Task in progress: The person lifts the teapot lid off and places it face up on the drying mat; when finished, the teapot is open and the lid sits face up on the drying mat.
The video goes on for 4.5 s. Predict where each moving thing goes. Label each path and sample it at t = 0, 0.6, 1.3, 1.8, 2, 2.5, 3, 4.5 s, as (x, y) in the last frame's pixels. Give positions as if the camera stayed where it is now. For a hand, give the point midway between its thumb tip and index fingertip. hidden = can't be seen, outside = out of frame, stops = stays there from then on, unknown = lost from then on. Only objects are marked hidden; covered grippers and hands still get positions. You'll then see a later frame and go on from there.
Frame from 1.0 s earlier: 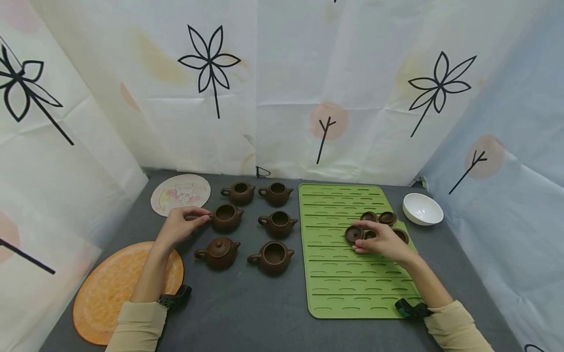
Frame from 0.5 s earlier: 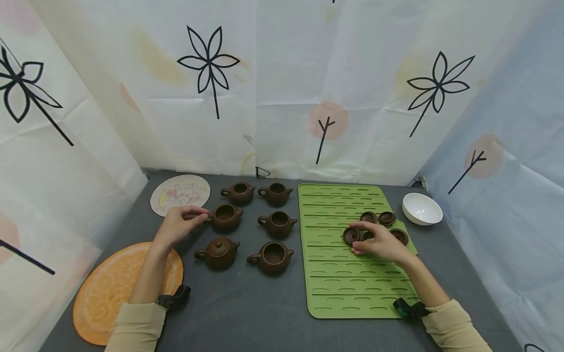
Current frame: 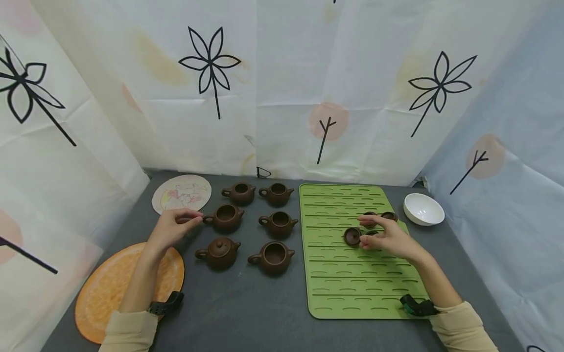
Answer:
small brown clay teapot lid: (220, 247) (220, 247) (220, 247) (220, 247) (218, 247) (218, 247) (222, 237) (343, 198)
left hand: (200, 219) (200, 234) (201, 251) stops
right hand: (360, 229) (337, 221) (266, 227) (219, 243) (215, 247) (214, 246) (219, 236) (343, 193)

